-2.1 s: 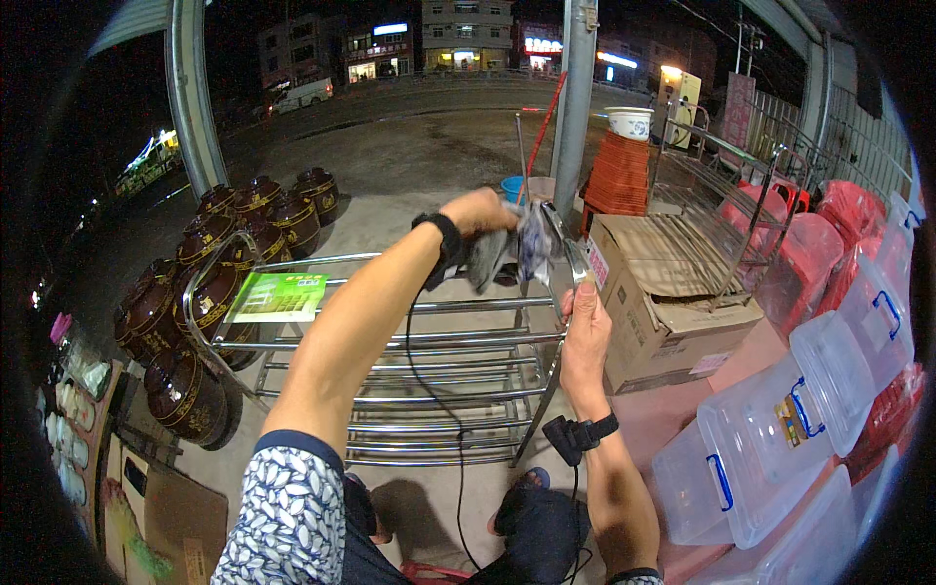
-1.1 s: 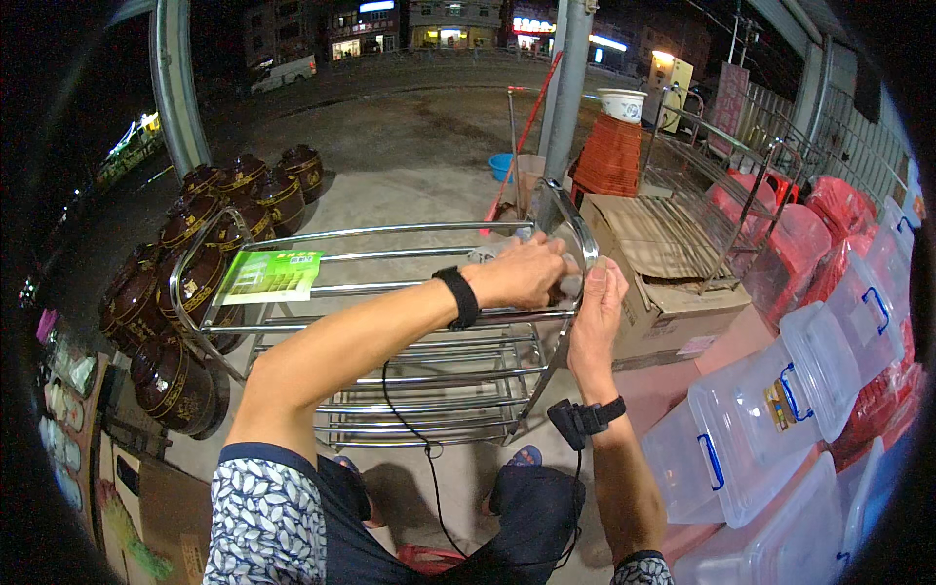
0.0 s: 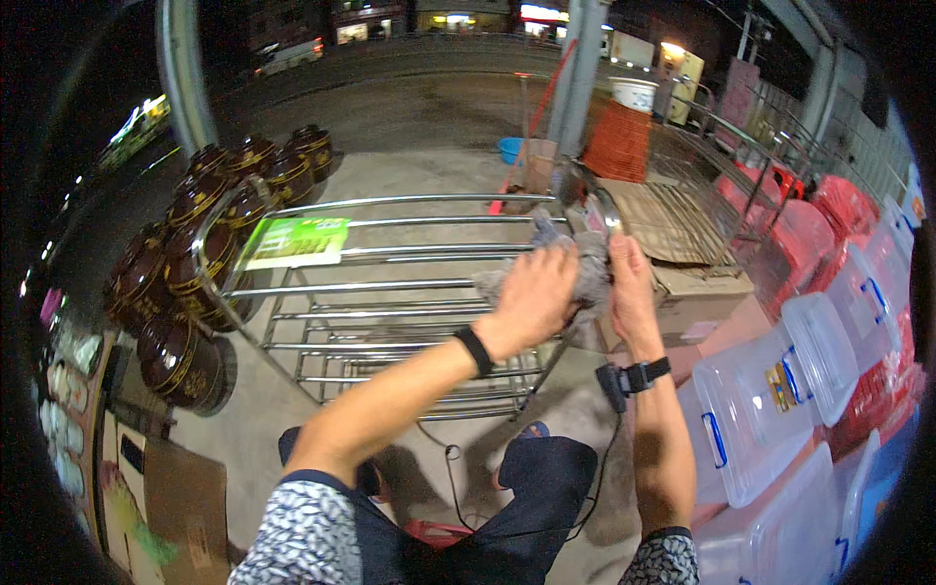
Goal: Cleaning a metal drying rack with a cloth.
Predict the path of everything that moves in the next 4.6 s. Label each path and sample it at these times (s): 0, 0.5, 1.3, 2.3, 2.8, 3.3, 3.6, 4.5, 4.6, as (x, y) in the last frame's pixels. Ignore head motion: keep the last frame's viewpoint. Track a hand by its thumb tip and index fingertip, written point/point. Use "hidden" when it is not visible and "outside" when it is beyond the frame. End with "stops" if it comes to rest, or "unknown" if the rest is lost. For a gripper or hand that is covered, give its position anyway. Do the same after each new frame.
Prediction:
grey cleaning cloth: (563, 266) (458, 280) (363, 357) (428, 396) (360, 384) (314, 342) (459, 338) (295, 304) (315, 291)
chrome metal rack with green label: (409, 285) (382, 304) (371, 309) (371, 309) (371, 309) (399, 303) (410, 308) (397, 311) (401, 310)
left hand: (572, 303)/(572, 250) (416, 299)/(433, 275) (347, 395)/(340, 354) (425, 436)/(409, 370) (349, 397)/(339, 365) (319, 353)/(297, 327) (472, 370)/(456, 321) (304, 305)/(290, 284) (332, 306)/(317, 292)
right hand: (620, 234)/(603, 242) (633, 233)/(618, 246) (623, 255)/(629, 241) (441, 353)/(425, 356) (527, 307)/(526, 278) (602, 232)/(596, 224) (622, 235)/(602, 234) (618, 242)/(595, 241) (617, 243)/(597, 242)

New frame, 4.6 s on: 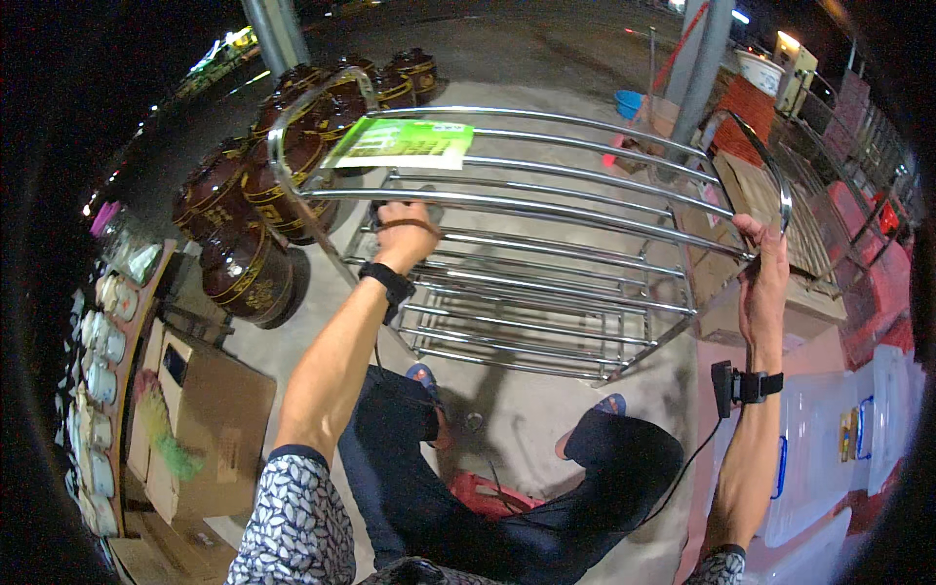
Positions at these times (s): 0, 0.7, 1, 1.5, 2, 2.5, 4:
grey cleaning cloth: (412, 208) (554, 233) (398, 196) (564, 219) (690, 240) (633, 281) (627, 345)
chrome metal rack with green label: (524, 241) (536, 237) (539, 230) (595, 226) (618, 231) (573, 236) (582, 250)
left hand: (430, 226)/(414, 209) (547, 209)/(551, 189) (418, 183)/(412, 180) (566, 189)/(562, 184) (679, 243)/(694, 229) (641, 321)/(673, 298) (628, 335)/(626, 320)
right hand: (772, 223)/(747, 216) (778, 231)/(753, 229) (773, 230)/(747, 223) (776, 233)/(753, 240) (768, 235)/(747, 246) (761, 233)/(732, 230) (775, 233)/(744, 226)

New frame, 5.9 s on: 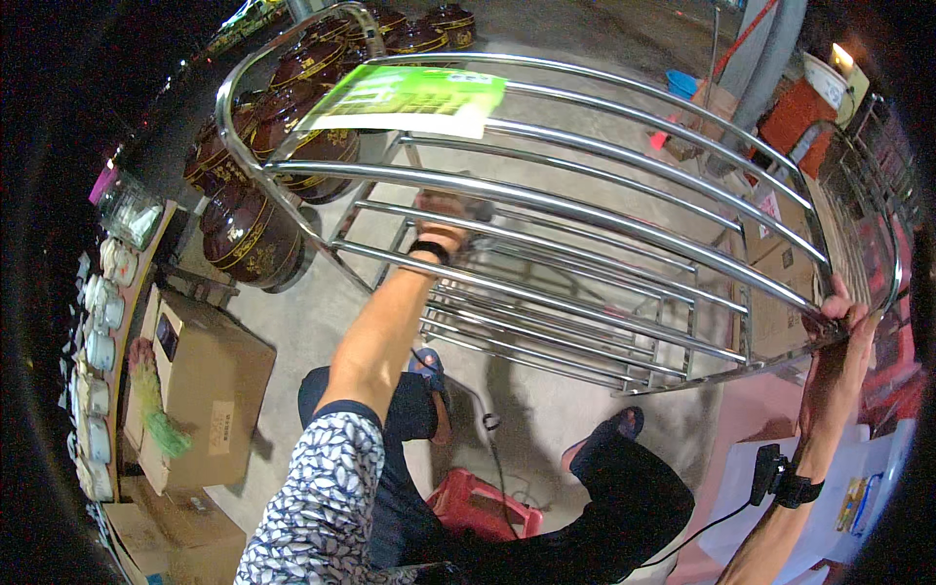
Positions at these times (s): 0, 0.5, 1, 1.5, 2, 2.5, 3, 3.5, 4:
grey cleaning cloth: (465, 209) (500, 229) (679, 301) (657, 342) (429, 233) (586, 311) (437, 259) (521, 297) (576, 368)
chrome metal rack with green label: (548, 227) (590, 238) (594, 245) (572, 243) (561, 244) (546, 235) (562, 250) stops
left hand: (459, 198)/(453, 190) (463, 231)/(456, 225) (666, 303)/(674, 282) (646, 337)/(662, 324) (421, 251)/(424, 234) (563, 333)/(580, 309) (423, 285)/(421, 269) (497, 339)/(512, 309) (564, 365)/(572, 329)
right hand: (873, 317)/(847, 317) (867, 308)/(842, 303) (862, 305)/(832, 290) (862, 302)/(838, 298) (863, 298)/(837, 294) (865, 298)/(841, 295) (867, 298)/(840, 301) (867, 295)/(847, 283) (654, 382)/(651, 365)

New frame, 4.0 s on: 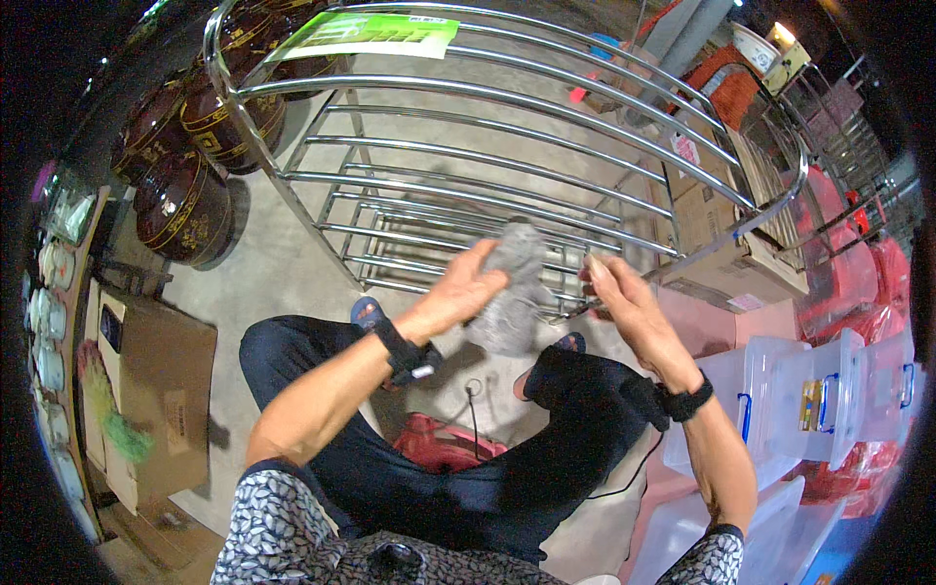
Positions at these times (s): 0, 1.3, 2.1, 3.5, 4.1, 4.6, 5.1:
grey cleaning cloth: (512, 288) (534, 311) (468, 262) (338, 99) stops
chrome metal rack with green label: (490, 168) (482, 173) (504, 147) (482, 172) (459, 183) (472, 176) (477, 177)
left hand: (507, 272)/(508, 241) (424, 217)/(429, 205) (466, 282)/(451, 208) (380, 226)/(376, 223) (365, 213)/(362, 212) (381, 207)/(376, 207) (391, 210)/(390, 206)
right hand: (596, 271)/(589, 263) (552, 328)/(539, 295) (571, 304)/(555, 293) (591, 256)/(595, 243) (567, 265)/(572, 259) (582, 248)/(588, 244) (584, 254)/(590, 250)

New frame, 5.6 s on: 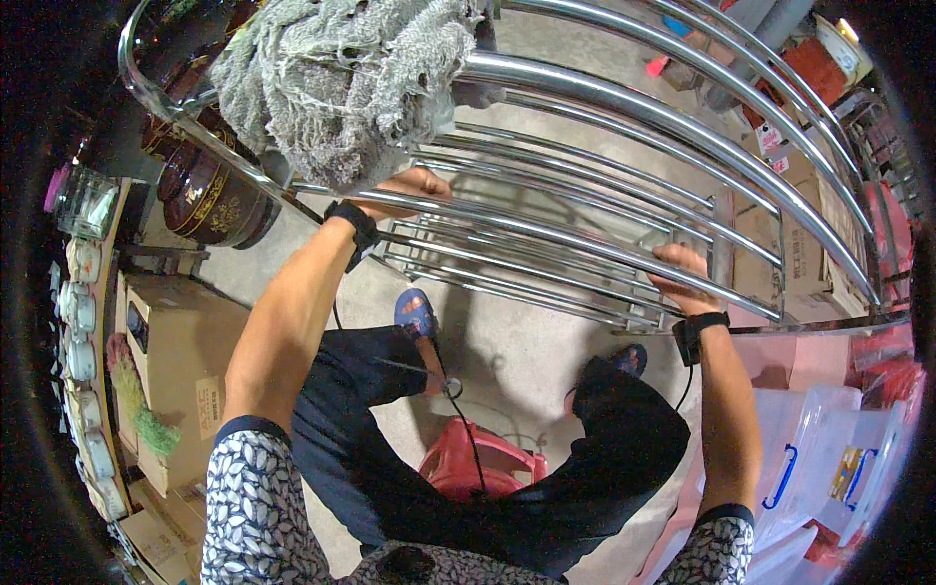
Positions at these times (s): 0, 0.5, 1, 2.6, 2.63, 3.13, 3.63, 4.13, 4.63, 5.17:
grey cleaning cloth: (348, 85) (348, 85) (348, 85) (456, 261) (421, 231) (348, 181) (449, 131) (577, 162) (656, 245) (882, 179)
chrome metal rack with green label: (538, 168) (553, 152) (592, 194) (592, 194) (592, 194) (624, 196) (611, 155) (587, 132) (563, 125) (583, 134)
left hand: (447, 203)/(439, 206) (438, 201)/(445, 195) (318, 72)/(313, 63) (445, 335)/(416, 239) (408, 302)/(367, 211) (362, 188)/(326, 142) (466, 129)/(439, 73) (591, 188)/(595, 122) (670, 291)/(686, 220) unknown
right hand: (655, 262)/(655, 251) (652, 253)/(654, 259) (700, 338)/(697, 321) (718, 369)/(714, 331) (759, 361)/(757, 329) (883, 271)/(845, 239) (867, 255)/(827, 203) (860, 232)/(811, 189) (911, 235)/(875, 196) unknown

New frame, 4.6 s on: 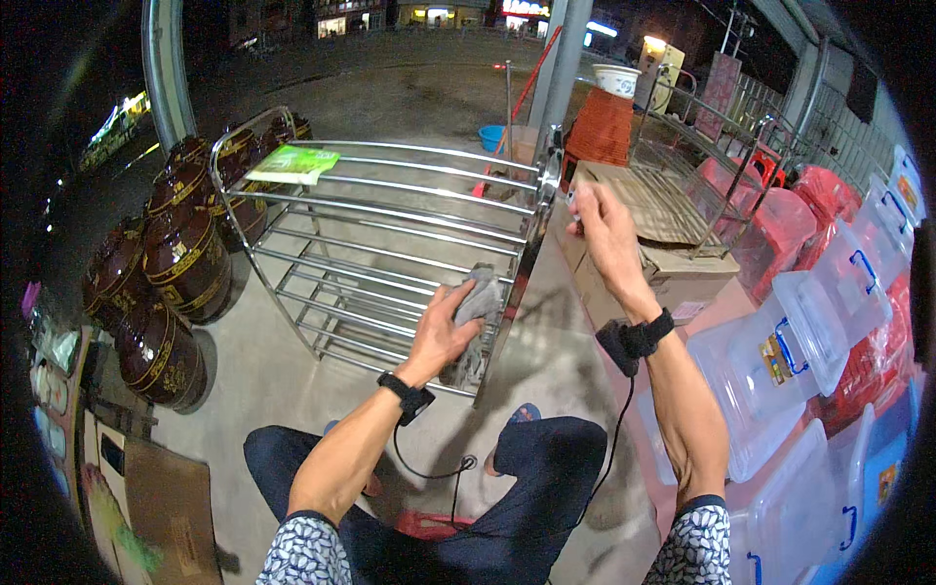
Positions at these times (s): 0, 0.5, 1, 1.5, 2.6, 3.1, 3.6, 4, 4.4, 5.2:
grey cleaning cloth: (477, 307) (554, 177) (488, 370) (513, 366) (393, 348) (323, 325) (302, 276) (356, 294) (483, 319) (356, 372)
chrome metal rack with green label: (388, 256) (396, 257) (409, 239) (423, 251) (390, 262) (387, 249) (393, 241) (404, 233) (391, 235) (385, 257)
left hand: (477, 319)/(470, 278) (559, 232)/(561, 171) (485, 398)/(508, 372) (506, 383)/(513, 346) (381, 343)/(383, 324) (315, 325)/(311, 312) (295, 281)/(283, 258) (355, 302)/(342, 276) (493, 340)/(481, 304) (352, 361)/(337, 346)
right hand: (577, 182)/(564, 187) (577, 156)/(565, 136) (540, 143)/(553, 131) (556, 108)/(566, 107) (569, 115)/(577, 119) (585, 120)/(591, 112) (581, 125)/(586, 111) (562, 127)/(568, 114) (551, 129)/(560, 113) (583, 139)/(587, 118)

